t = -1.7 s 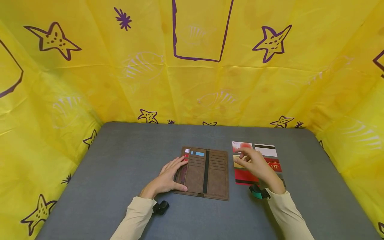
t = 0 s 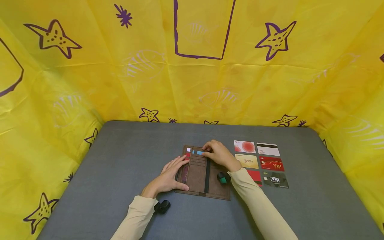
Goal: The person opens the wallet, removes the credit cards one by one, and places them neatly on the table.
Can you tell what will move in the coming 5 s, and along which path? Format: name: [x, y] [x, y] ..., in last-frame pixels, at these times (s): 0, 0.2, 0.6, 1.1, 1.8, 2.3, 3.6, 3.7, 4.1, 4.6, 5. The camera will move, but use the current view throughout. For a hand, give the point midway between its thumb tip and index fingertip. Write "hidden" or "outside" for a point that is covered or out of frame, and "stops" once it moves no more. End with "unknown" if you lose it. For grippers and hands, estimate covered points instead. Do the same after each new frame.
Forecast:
blue card with black stripe: [198, 153] [198, 153] [199, 152] [199, 153] [200, 151] [201, 148] [210, 145] [211, 146] [216, 145] [231, 143] [245, 143]
right hand: [200, 153] [200, 154] [201, 155] [202, 155] [201, 152] [202, 147] [215, 143] [216, 144] [221, 144] [238, 143] [252, 143]

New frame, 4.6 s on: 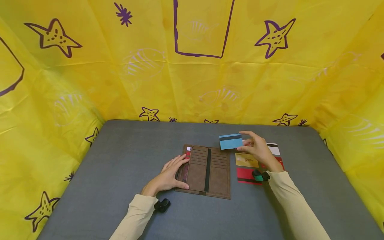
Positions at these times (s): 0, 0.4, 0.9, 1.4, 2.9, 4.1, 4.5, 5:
blue card with black stripe: [231, 141] [246, 141] [260, 139] [279, 141] [292, 150] stops
right hand: [238, 141] [252, 141] [269, 139] [288, 139] [303, 150] [282, 146] [267, 148] [254, 150]

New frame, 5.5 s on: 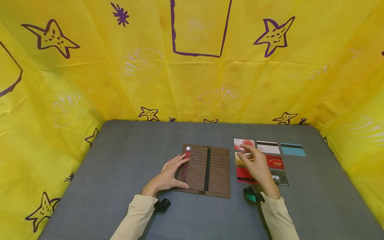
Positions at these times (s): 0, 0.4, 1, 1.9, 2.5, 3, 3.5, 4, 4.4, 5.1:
right hand: [238, 151] [226, 156] [194, 180] [192, 183] [193, 186] [193, 182] [201, 178] [209, 173] [221, 175] [215, 181]

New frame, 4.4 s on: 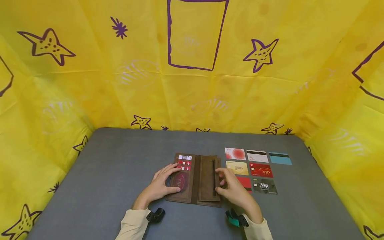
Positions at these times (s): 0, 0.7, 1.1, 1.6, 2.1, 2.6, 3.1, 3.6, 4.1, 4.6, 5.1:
right hand: [213, 182] [207, 188] [207, 188] [204, 182] [196, 171] [190, 163] [187, 159] [187, 159] [187, 160] [187, 156] [185, 156]

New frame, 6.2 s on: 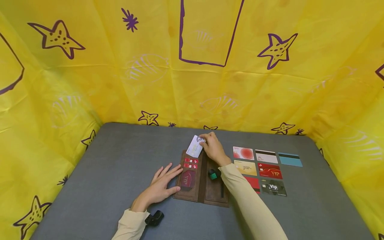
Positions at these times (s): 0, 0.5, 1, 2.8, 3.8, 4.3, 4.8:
white VIP card with diamond picture: [196, 147] [201, 146] [204, 150] [228, 154] [263, 156] [278, 160] [294, 168]
right hand: [198, 140] [203, 142] [208, 150] [232, 154] [270, 153] [287, 159] [305, 167]

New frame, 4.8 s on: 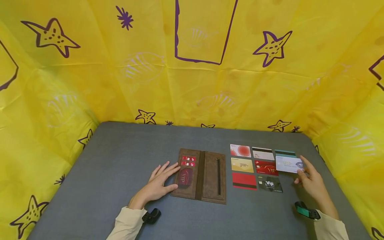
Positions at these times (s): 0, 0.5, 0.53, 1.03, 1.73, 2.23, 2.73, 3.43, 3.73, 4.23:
white VIP card with diamond picture: [290, 165] [295, 171] [295, 171] [291, 172] stops
right hand: [300, 164] [306, 171] [306, 171] [301, 172] [300, 174] [297, 174] [297, 174] [294, 167] [283, 162] [263, 160]

